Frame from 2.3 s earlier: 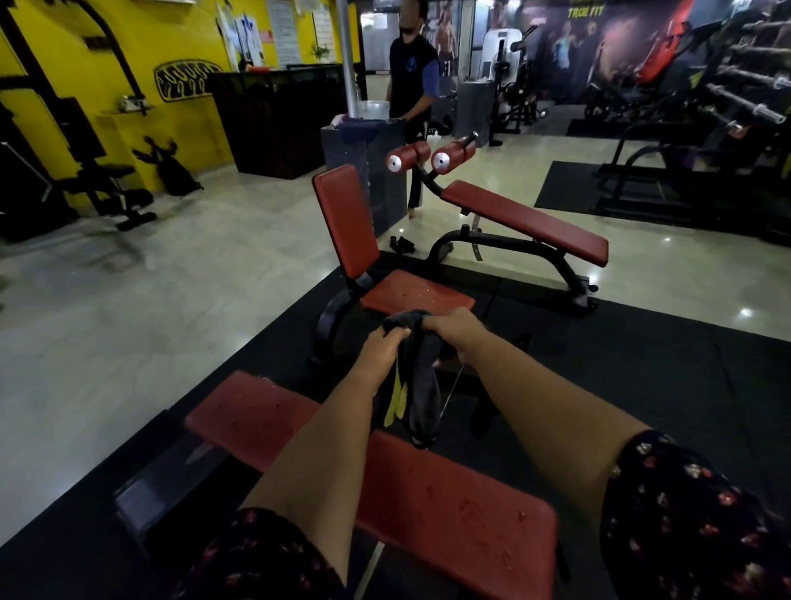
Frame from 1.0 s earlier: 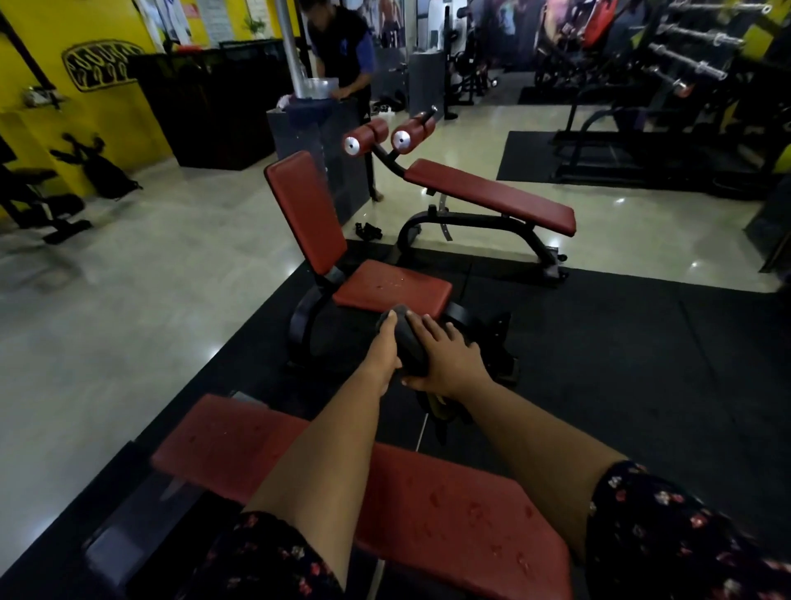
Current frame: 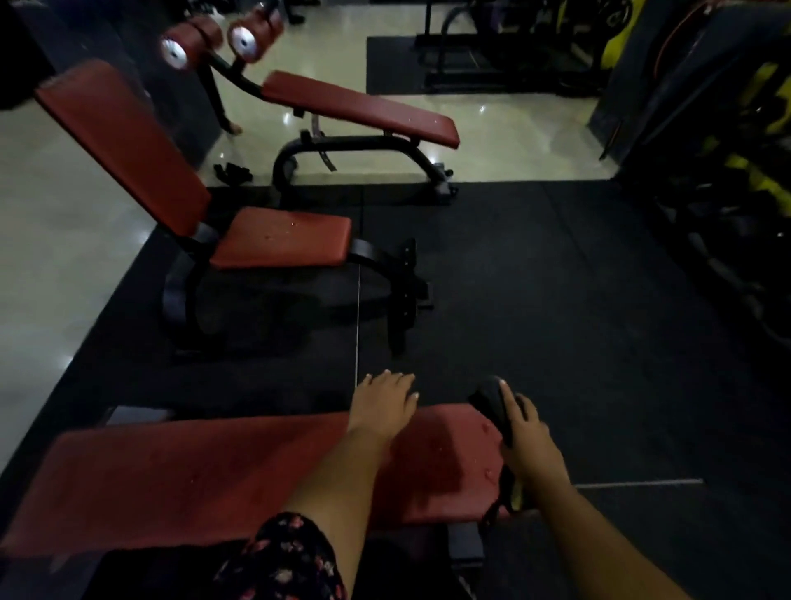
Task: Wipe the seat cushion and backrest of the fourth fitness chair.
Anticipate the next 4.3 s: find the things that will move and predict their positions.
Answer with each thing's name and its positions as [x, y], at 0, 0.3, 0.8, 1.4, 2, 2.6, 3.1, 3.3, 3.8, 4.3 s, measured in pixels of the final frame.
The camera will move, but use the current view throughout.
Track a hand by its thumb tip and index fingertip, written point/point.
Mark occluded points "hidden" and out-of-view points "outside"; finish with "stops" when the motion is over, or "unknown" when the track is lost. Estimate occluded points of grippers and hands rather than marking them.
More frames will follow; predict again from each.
dark gray cleaning cloth with yellow trim: [497, 421] [514, 453] [491, 453] [514, 456] [493, 432] [483, 514] [461, 414] [455, 446] [436, 483] [419, 442]
left hand: [415, 386]/[411, 364] [408, 427]/[407, 408] [412, 445]/[407, 415] [400, 431]/[395, 409] [399, 429]/[395, 407] [399, 429]/[395, 406] [401, 430]/[397, 407] [401, 430]/[397, 407] [391, 431]/[394, 409] [349, 463]/[349, 435]
right hand: [509, 439]/[504, 376] [519, 469]/[524, 418] [483, 477]/[479, 435] [511, 471]/[507, 429] [487, 440]/[481, 407] [466, 557]/[469, 506] [454, 423]/[443, 391] [454, 469]/[438, 431] [435, 516]/[424, 469] [416, 467]/[406, 427]

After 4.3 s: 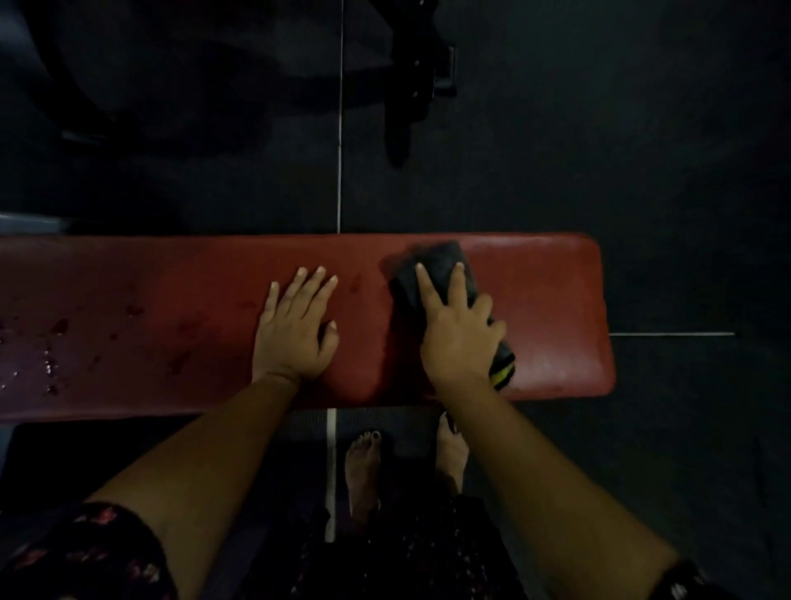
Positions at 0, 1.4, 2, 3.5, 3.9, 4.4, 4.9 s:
dark gray cleaning cloth with yellow trim: [447, 297] [421, 402] [399, 381] [356, 392] [340, 341] [356, 270] [324, 332]
left hand: [330, 322]/[328, 278] [326, 317]/[323, 276] [324, 313]/[323, 275] [197, 323]/[202, 282] [170, 329]/[186, 289] [171, 334]/[185, 291] [177, 325]/[183, 290]
right hand: [439, 332]/[427, 271] [420, 458]/[405, 384] [399, 418]/[374, 354] [347, 411]/[346, 347] [341, 360]/[333, 299] [346, 281]/[341, 225] [323, 351]/[303, 296]

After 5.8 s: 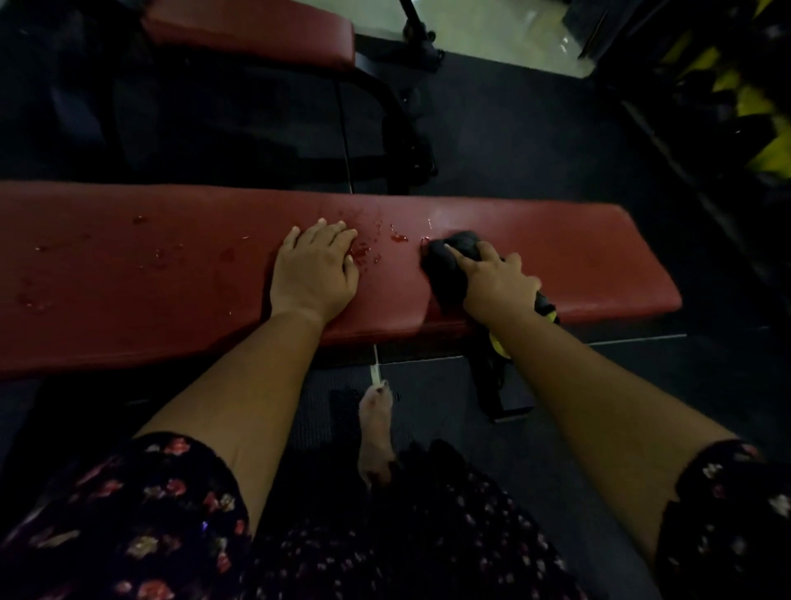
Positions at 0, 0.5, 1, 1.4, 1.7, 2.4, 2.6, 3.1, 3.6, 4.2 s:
dark gray cleaning cloth with yellow trim: [470, 275] [428, 217] [404, 321] [391, 227] [374, 240] [338, 239] [316, 208] [292, 313] [256, 246] [199, 236]
left hand: [346, 258]/[348, 230] [346, 257]/[350, 230] [250, 261]/[259, 229] [206, 264]/[224, 237] [207, 262]/[226, 235] [210, 261]/[228, 237] [211, 260]/[226, 238] [157, 280]/[181, 257] [47, 304]/[61, 268] [46, 307]/[59, 263]
right hand: [472, 287]/[450, 238] [433, 227]/[401, 192] [411, 343]/[386, 276] [380, 231]/[368, 184] [372, 258]/[348, 210] [340, 245]/[312, 201] [308, 220]/[282, 177] [288, 349]/[259, 280] [260, 261]/[227, 210] [196, 271]/[148, 219]

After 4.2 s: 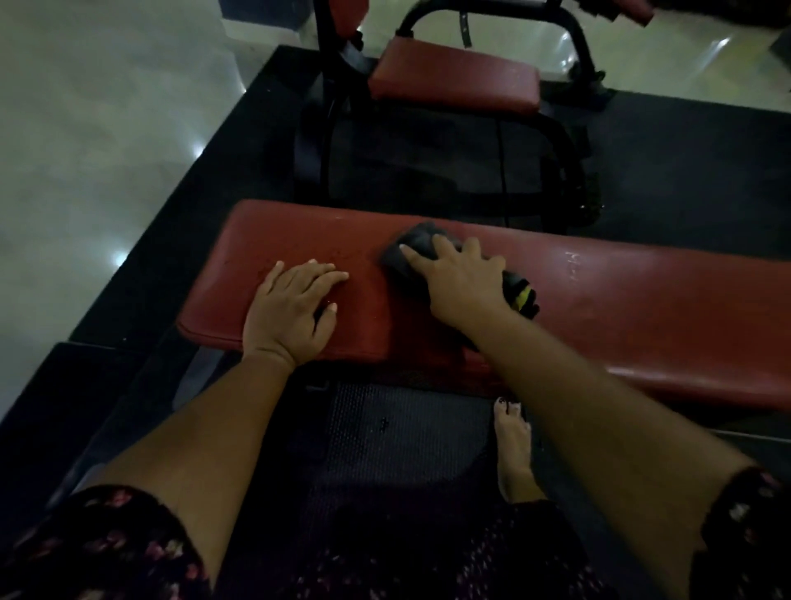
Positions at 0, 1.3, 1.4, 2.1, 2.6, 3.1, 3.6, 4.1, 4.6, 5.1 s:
dark gray cleaning cloth with yellow trim: [442, 262] [376, 233] [371, 257] [325, 277] [337, 219] [307, 293] [283, 267] [240, 254] [225, 269] [292, 194]
left hand: [331, 305]/[337, 272] [271, 279]/[267, 246] [272, 280]/[267, 246] [243, 271]/[233, 235] [224, 279]/[221, 251] [245, 306]/[184, 257] [254, 343]/[193, 272] [257, 340]/[192, 269] [176, 303]/[126, 253] [271, 251]/[242, 220]
right hand: [434, 291]/[406, 245] [367, 254]/[337, 216] [362, 281]/[328, 240] [337, 291]/[292, 250] [331, 231]/[323, 190] [316, 341]/[291, 277] [307, 273]/[256, 249] [241, 278]/[198, 250] [235, 266]/[194, 254] [298, 204]/[286, 174]

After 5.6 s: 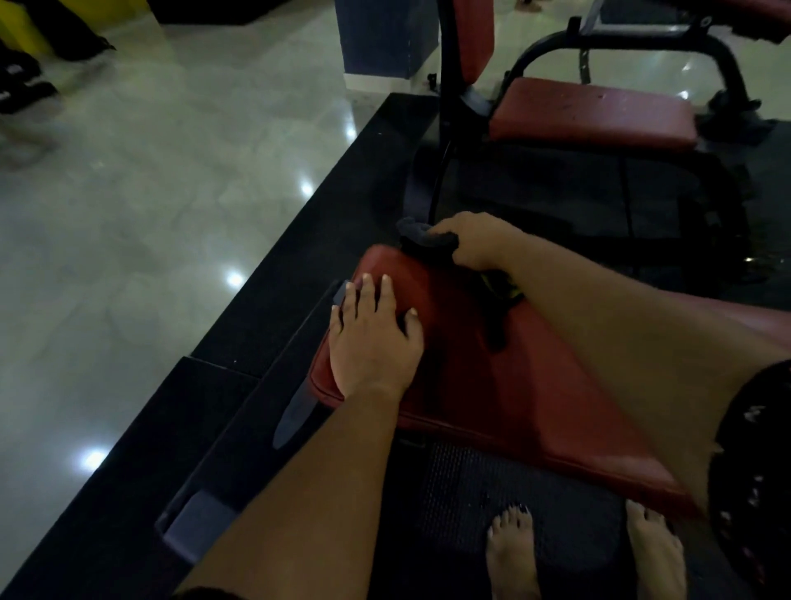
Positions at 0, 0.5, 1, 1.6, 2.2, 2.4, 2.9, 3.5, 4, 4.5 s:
dark gray cleaning cloth with yellow trim: [447, 247] [507, 263] [546, 274] [566, 256] [506, 419] [449, 415] [416, 424] [505, 456] [536, 459] [633, 481]
left hand: [406, 308]/[379, 271] [407, 309]/[379, 274] [406, 309]/[379, 273] [405, 309]/[378, 273] [405, 321]/[395, 276] [400, 319]/[394, 275] [401, 318]/[395, 274] [403, 320]/[398, 275] [396, 316]/[394, 276] [497, 378]/[501, 328]
right hand: [463, 254]/[436, 239] [516, 263]/[489, 241] [548, 272]/[530, 253] [567, 286]/[549, 234] [482, 468]/[443, 402] [420, 473]/[383, 418] [381, 457]/[366, 420] [494, 498]/[460, 454] [549, 511]/[503, 464] [624, 531]/[575, 483]

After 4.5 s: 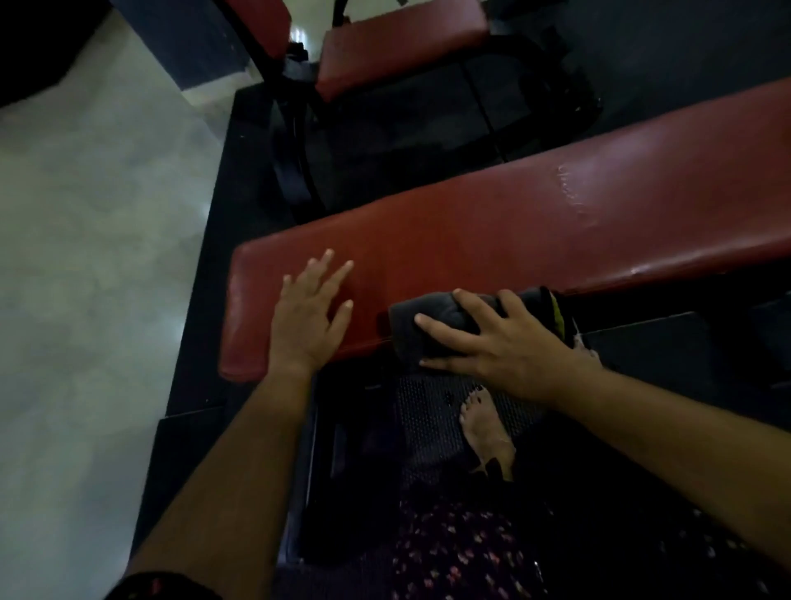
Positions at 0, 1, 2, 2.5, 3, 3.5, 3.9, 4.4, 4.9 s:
dark gray cleaning cloth with yellow trim: [463, 322] [513, 313] [694, 264] [789, 249] outside outside outside outside outside
left hand: [347, 301]/[344, 263] [391, 295]/[390, 263] [593, 246]/[593, 210] [675, 232]/[697, 197] outside outside outside outside outside
right hand: [474, 357]/[425, 343] [525, 340]/[473, 327] [706, 303]/[644, 291] outside/[750, 260] outside outside outside outside outside

